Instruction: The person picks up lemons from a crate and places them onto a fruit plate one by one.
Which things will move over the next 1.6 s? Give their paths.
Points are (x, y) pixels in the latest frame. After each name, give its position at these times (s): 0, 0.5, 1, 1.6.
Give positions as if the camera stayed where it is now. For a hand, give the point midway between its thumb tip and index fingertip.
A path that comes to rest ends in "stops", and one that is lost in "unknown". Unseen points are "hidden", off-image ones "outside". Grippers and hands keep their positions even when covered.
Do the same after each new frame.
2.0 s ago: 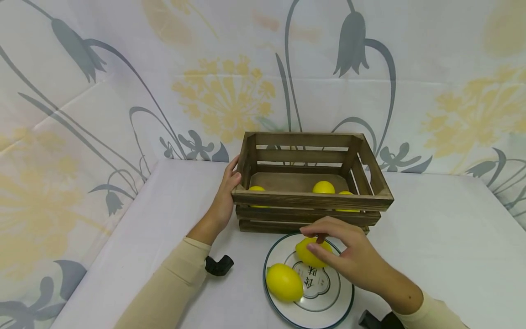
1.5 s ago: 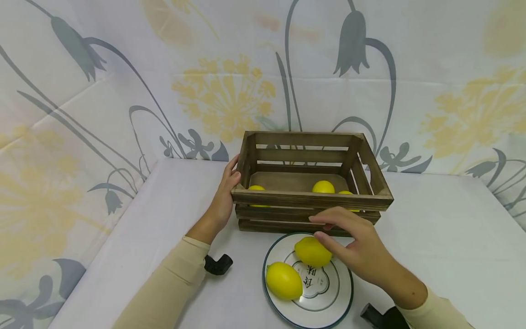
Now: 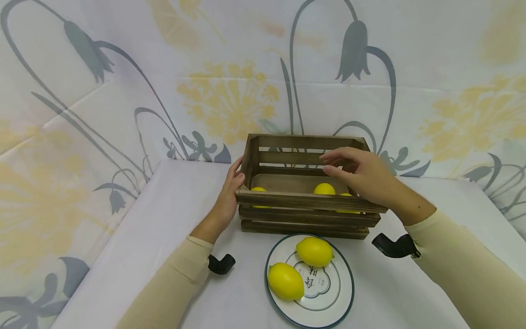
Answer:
right hand: (325, 166) (317, 154) (306, 146) (303, 136)

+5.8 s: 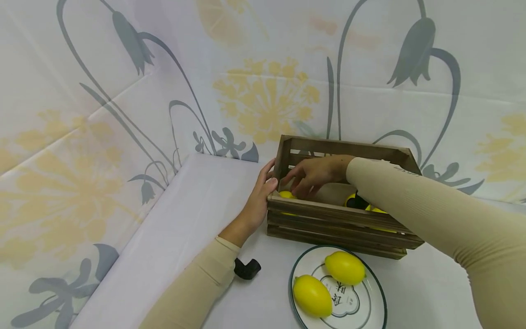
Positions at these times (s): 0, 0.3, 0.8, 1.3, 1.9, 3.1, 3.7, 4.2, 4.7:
yellow lemon: (287, 197) (287, 197) (287, 197) (286, 197) (286, 194) (297, 170) (300, 161) (300, 160) (311, 156)
right hand: (289, 190) (286, 191) (287, 196) (287, 197) (286, 196) (296, 167) (300, 158) (301, 156) (311, 152)

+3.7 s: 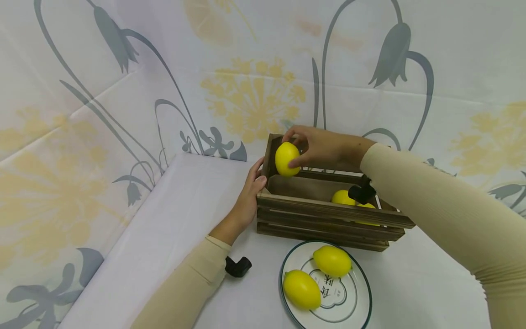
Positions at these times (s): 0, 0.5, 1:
yellow lemon: (288, 159) (288, 158) (298, 154)
right hand: (288, 156) (289, 154) (298, 150)

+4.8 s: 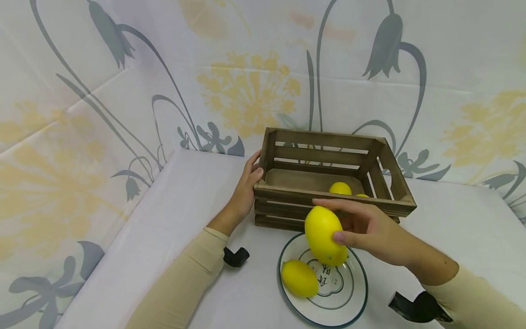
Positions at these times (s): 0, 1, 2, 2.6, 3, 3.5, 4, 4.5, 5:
yellow lemon: (324, 233) (329, 244) (330, 259) (326, 264) (324, 265) (324, 266) (326, 271) (328, 275) (328, 276)
right hand: (325, 218) (329, 231) (330, 248) (325, 253) (322, 256) (321, 259) (321, 264) (321, 267) (322, 268)

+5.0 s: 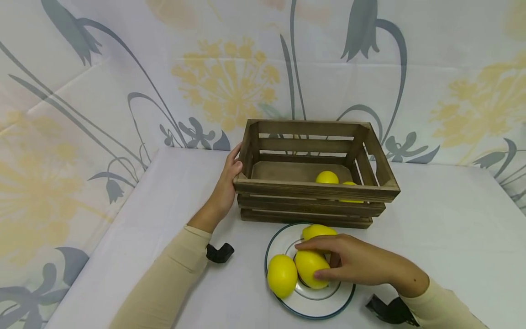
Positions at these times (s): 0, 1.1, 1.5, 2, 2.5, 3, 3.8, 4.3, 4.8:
right hand: (306, 261) (316, 246) (324, 231) (339, 211) (353, 190) (356, 167) (350, 151) (343, 131) (330, 126)

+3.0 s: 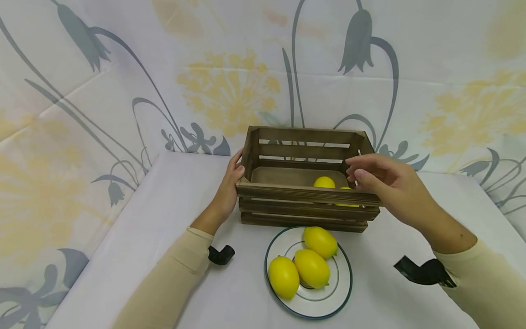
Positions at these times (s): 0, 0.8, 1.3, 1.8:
right hand: (353, 172) (347, 156) (341, 138) (328, 133)

